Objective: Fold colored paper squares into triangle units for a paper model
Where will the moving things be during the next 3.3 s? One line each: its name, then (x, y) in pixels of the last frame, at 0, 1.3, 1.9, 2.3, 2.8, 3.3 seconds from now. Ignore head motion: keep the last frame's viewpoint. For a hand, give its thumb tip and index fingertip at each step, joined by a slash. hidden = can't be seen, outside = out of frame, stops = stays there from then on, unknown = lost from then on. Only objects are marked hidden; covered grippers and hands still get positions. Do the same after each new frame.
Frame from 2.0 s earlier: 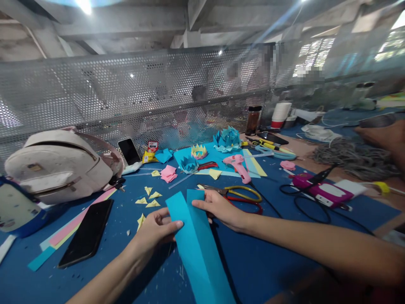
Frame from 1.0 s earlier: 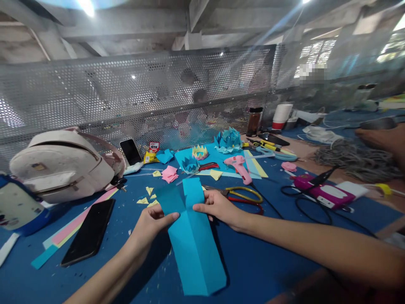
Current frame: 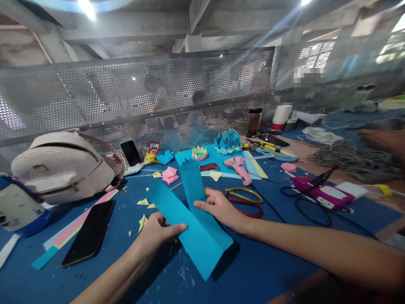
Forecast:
blue paper strip: (187, 228) (175, 211) (169, 205) (180, 210) (210, 250) (232, 258)
blue paper strip: (200, 207) (197, 205) (201, 194) (221, 182) stops
left hand: (188, 221)/(181, 223) (183, 210)/(178, 215) (176, 202)/(170, 194) (192, 221)/(186, 198) (236, 299)/(227, 252) (191, 232)/(191, 228)
right hand: (192, 204)/(190, 197) (192, 204)/(192, 204) (197, 185)/(201, 194) (228, 180)/(232, 178) (196, 212)/(202, 207) (208, 223)/(216, 222)

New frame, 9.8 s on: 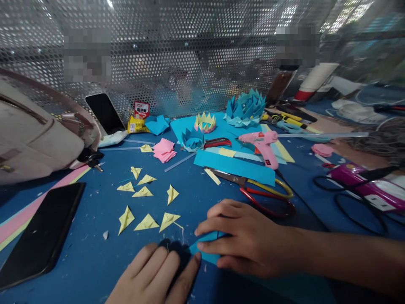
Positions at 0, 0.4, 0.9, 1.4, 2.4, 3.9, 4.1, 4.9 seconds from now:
blue paper strip: (259, 277) (272, 283) (269, 277) (283, 292) outside outside outside outside
left hand: outside/(199, 255) outside/(198, 260) outside/(201, 265) (206, 260)/(199, 251) (195, 246)/(205, 249) outside/(226, 281) (220, 296)/(220, 258) (192, 237)/(201, 224)
right hand: (218, 267)/(199, 249) (200, 276)/(184, 255) (234, 239)/(214, 233) (224, 247)/(214, 241) (221, 232)/(220, 237) (235, 239)/(227, 239) (227, 237)/(221, 229) (211, 255)/(205, 224)

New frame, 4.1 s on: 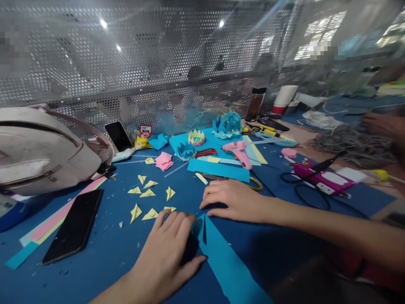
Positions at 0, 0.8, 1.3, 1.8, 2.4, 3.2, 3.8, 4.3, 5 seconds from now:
blue paper strip: (228, 266) (220, 251) (218, 245) (215, 250) (221, 258) (224, 259) (218, 253) (212, 254) (211, 258)
left hand: (201, 250)/(201, 225) (179, 206)/(186, 200) (180, 202)/(183, 200) (190, 210)/(197, 204) (194, 213)/(203, 213) (190, 211)/(194, 220) (184, 209)/(189, 215) (181, 208)/(184, 215) (183, 215)/(183, 223)
right hand: (207, 214)/(204, 210) (189, 213)/(190, 203) (191, 216)/(195, 210) (193, 213)/(199, 202) (192, 213)/(194, 211) (193, 209)/(201, 208) (194, 197)/(201, 200) (194, 199)/(199, 201) (194, 213)/(197, 198)

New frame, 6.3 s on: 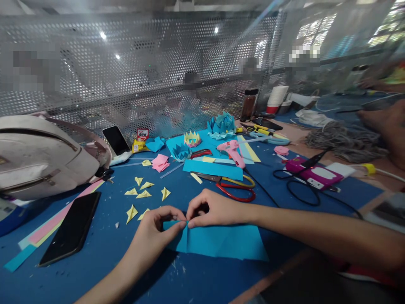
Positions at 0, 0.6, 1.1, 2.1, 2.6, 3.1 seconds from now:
blue paper strip: (220, 241) (220, 241) (220, 237) (217, 227) (211, 219) hidden
small blue paper square: hidden hidden hidden (168, 211) (143, 186) (162, 200)
left hand: (186, 220)/(188, 224) (189, 223)/(185, 225) (184, 218)/(178, 222) (178, 212)/(170, 216) (146, 182)/(132, 194) (159, 195)/(163, 183)
right hand: (187, 233)/(188, 226) (186, 233)/(188, 227) (188, 235)/(187, 222) (190, 227)/(203, 214) (185, 203)/(185, 198) unknown

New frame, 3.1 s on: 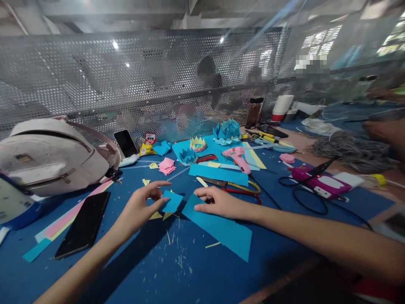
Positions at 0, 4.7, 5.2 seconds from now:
blue paper strip: hidden (212, 227) (223, 237)
small blue paper square: (171, 202) (168, 190) (168, 190)

